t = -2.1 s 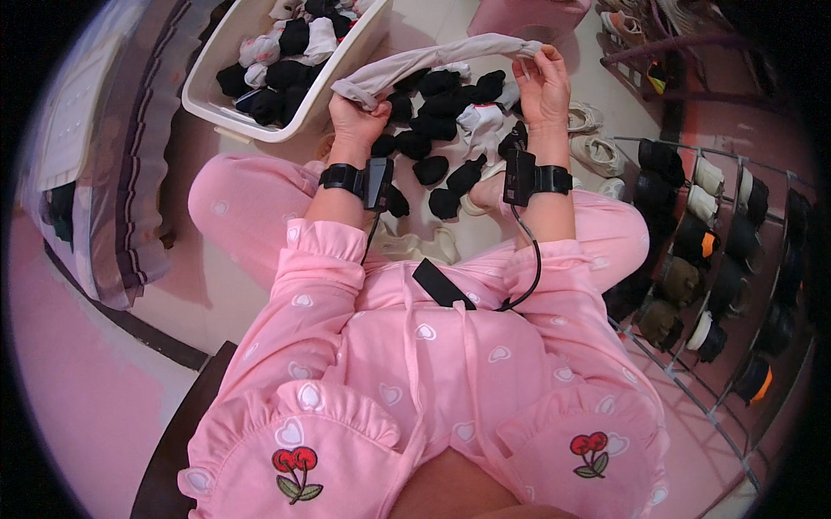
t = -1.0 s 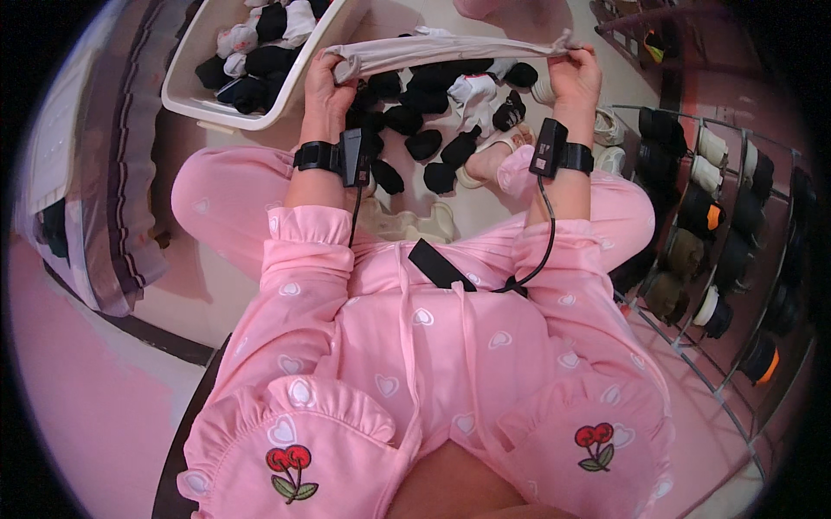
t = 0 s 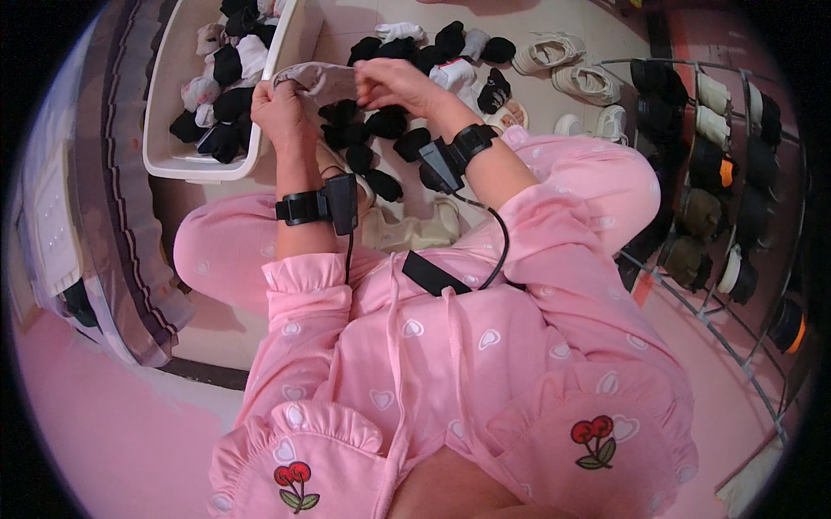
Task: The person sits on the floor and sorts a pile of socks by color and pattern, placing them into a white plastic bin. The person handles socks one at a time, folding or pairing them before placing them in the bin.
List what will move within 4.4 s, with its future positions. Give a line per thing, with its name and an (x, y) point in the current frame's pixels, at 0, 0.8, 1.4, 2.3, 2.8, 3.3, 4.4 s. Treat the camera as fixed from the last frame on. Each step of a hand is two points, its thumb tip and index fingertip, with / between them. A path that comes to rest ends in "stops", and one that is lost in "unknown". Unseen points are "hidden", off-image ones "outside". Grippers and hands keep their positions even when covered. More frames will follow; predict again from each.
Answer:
light gray socks: (321, 82) (347, 87) (385, 105) (345, 60) (366, 61) (365, 61) (372, 73)
white sock bundle: (453, 78) (432, 77) (397, 63) (245, 91) (312, 51) (315, 44) (196, 102)
left hand: (291, 79)/(288, 86) (339, 86)/(341, 73) (385, 78)/(393, 61) (242, 57)/(245, 69) (326, 63)/(326, 38) (300, 58)/(314, 37) (211, 103)/(239, 75)
right hand: (363, 73)/(364, 85) (439, 73)/(437, 77) (425, 39)/(416, 39) (388, 69)/(380, 66) (377, 33)/(376, 20) (376, 15)/(363, 14) (370, 12)/(358, 22)

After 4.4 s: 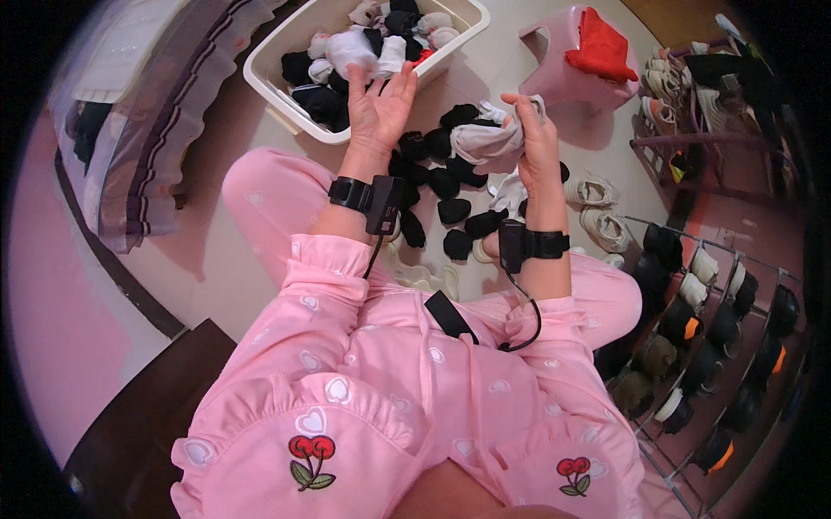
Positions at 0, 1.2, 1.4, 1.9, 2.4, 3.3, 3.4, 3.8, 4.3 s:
light gray socks: (492, 140) (470, 134) (475, 134) (460, 133) (473, 136) (471, 126) (473, 127) (481, 125) (441, 96)
white sock bundle: (351, 53) (341, 82) stops
left hand: (364, 66)/(391, 64) (469, 136)/(460, 137) (464, 141)/(460, 142) (450, 121)/(462, 119) (466, 128)/(480, 127) (462, 109)/(464, 109) (465, 114)/(464, 112) (466, 107)/(479, 109) (423, 89)/(440, 88)
right hand: (524, 99)/(507, 98) (490, 120)/(488, 121) (501, 119)/(493, 115) (474, 136)/(469, 129) (498, 124)/(486, 122) (490, 125)/(483, 122) (496, 123)/(490, 119) (502, 117)/(497, 115) (517, 108)/(491, 102)

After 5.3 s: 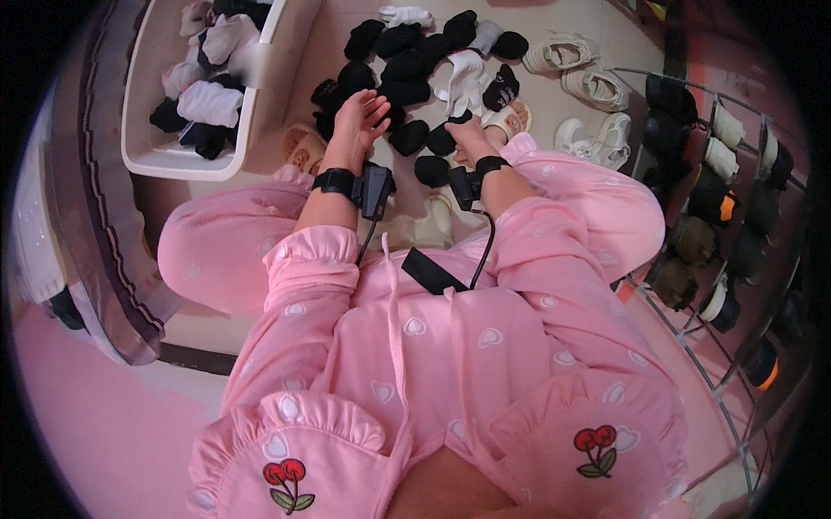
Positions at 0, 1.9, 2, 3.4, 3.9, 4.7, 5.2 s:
white socks with dark trim: (464, 84) (351, 114) (345, 115) (250, 87) (244, 97) stops
oblong black sock bundle: (380, 182) (380, 182) (380, 182) (380, 182) (380, 182) (381, 180) (392, 165)
left hand: (365, 90)/(375, 91) (362, 90)/(348, 72) (372, 100)/(365, 80) (262, 94)/(262, 77) (256, 90)/(255, 89) (387, 163)/(380, 170) (395, 148)/(394, 146)
right hand: (449, 123)/(467, 119) (380, 78)/(374, 65) (375, 78)/(368, 65) (323, 64)/(320, 49) (341, 70)/(342, 58) (421, 167)/(437, 170) (414, 157)/(416, 150)

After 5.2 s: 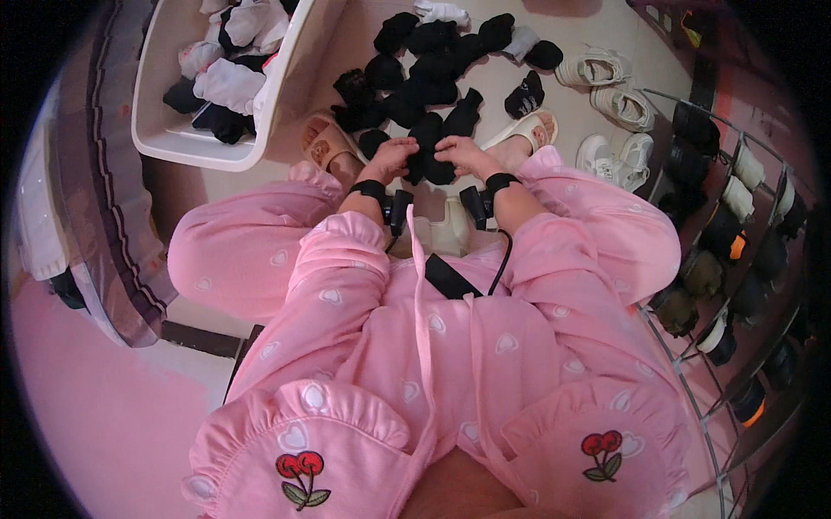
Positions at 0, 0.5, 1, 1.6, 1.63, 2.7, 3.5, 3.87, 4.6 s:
oblong black sock bundle: (413, 163) (409, 153) (405, 152) (407, 150) (407, 150) (401, 79) hidden hidden hidden
black patterned socks: (525, 95) (525, 95) (525, 95) (525, 95) (525, 95) (525, 95) (525, 95) (522, 96) outside
left hand: (417, 147)/(416, 144) (401, 139)/(399, 140) (401, 126)/(404, 129) (385, 122)/(387, 129) (387, 124)/(389, 130) (384, 73)/(399, 74) (402, 66)/(413, 66) (409, 69)/(418, 67) (388, 60)/(397, 58)
right hand: (436, 157)/(437, 150) (442, 170)/(458, 153) (435, 161)/(445, 150) (401, 32)/(382, 30) (405, 52)/(393, 52) (451, 41)/(440, 45) (487, 92)/(504, 86) (513, 88)/(539, 81) outside

